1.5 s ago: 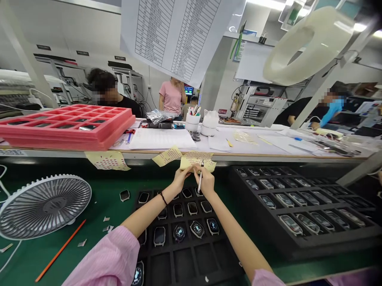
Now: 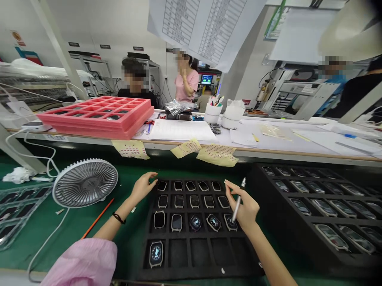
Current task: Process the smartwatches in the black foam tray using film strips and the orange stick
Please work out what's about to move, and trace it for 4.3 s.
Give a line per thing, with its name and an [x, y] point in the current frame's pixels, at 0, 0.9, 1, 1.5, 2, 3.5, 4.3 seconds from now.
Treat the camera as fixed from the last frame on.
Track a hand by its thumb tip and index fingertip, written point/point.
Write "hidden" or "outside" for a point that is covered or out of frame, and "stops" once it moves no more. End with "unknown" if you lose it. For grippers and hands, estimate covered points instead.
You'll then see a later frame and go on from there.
black and white pen: [238, 201] [223, 241] [215, 241] [201, 261] [203, 276] [196, 282] [205, 276]
smartwatch with silver case: [147, 183] [152, 187] [160, 199] [171, 238] [174, 243] [177, 247] [174, 235]
left hand: [159, 180]/[159, 175] [153, 192]/[152, 179] [158, 205]/[158, 188] [163, 247]/[175, 222] [167, 253]/[178, 224] [171, 263]/[179, 225] [169, 237]/[176, 216]
right hand: [227, 188]/[228, 193] [207, 220]/[211, 228] [199, 222]/[202, 230] [184, 237]/[184, 251] [186, 243]/[185, 257] [188, 264]/[179, 262] [188, 252]/[192, 267]

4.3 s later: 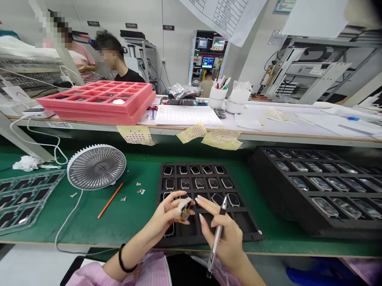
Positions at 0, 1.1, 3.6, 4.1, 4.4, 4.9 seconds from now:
black and white pen: [217, 237] [204, 230] hidden [249, 234] [283, 260] [232, 242]
white printed paper form: [187, 115] [187, 115] [187, 115] [199, 96] [229, 175] [224, 202]
left hand: [182, 208]/[186, 193] [183, 199]/[195, 198] [161, 127]/[168, 121] [162, 115]/[170, 106] [186, 195]/[197, 186] [189, 217]/[194, 206]
right hand: [201, 220]/[206, 230] [194, 216]/[189, 219] unknown

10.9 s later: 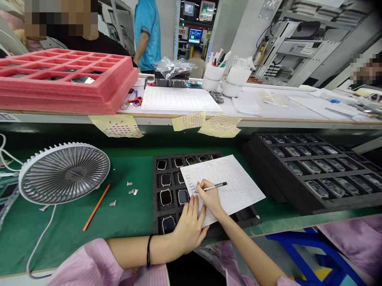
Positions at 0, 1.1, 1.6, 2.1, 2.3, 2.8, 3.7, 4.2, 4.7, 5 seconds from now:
black and white pen: [211, 188] [212, 187] [212, 187] [212, 187] [213, 186] [213, 186] [258, 186] [244, 178] stops
left hand: [209, 226]/[205, 205] [209, 226]/[205, 204] [208, 226]/[205, 204] [208, 226]/[205, 204] [208, 226]/[205, 204] [209, 226]/[205, 205] [209, 225]/[206, 207] [211, 229]/[209, 212] stops
right hand: [198, 183]/[203, 192] [199, 182]/[204, 192] [199, 182]/[204, 192] [199, 183]/[204, 192] [200, 182]/[205, 191] [199, 183]/[204, 192] [236, 174]/[242, 182] [226, 172]/[231, 178] [229, 171]/[235, 182] [229, 172]/[235, 183]

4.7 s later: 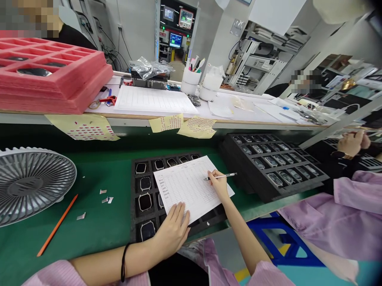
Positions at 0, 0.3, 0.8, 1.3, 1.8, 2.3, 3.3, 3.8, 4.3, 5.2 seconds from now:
black and white pen: [221, 176] [220, 176] [221, 177] [221, 177] [220, 177] [212, 187] [195, 213] [197, 212] [200, 209] [207, 204]
left hand: [190, 228]/[189, 213] [190, 227]/[189, 213] [189, 227]/[189, 210] [187, 225]/[186, 204] stops
right hand: [207, 171]/[212, 181] [207, 171]/[213, 181] [207, 173]/[212, 183] [207, 172]/[212, 182] [206, 172]/[212, 182] [200, 179]/[200, 181] [191, 204]/[183, 202] [195, 203]/[186, 201] [199, 201]/[189, 198] [207, 197]/[197, 193]

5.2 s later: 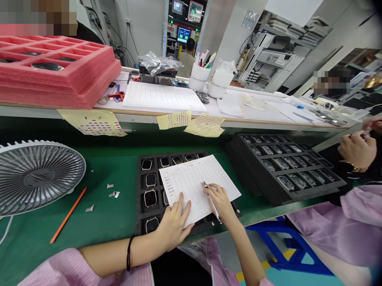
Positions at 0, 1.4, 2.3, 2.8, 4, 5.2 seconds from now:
black and white pen: [213, 203] [213, 203] [216, 202] [219, 200] [226, 174] [226, 176]
right hand: [212, 197]/[202, 191] [213, 196]/[203, 191] [216, 195]/[206, 190] [218, 194]/[209, 188] [218, 167]/[214, 172] [212, 172]/[218, 180]

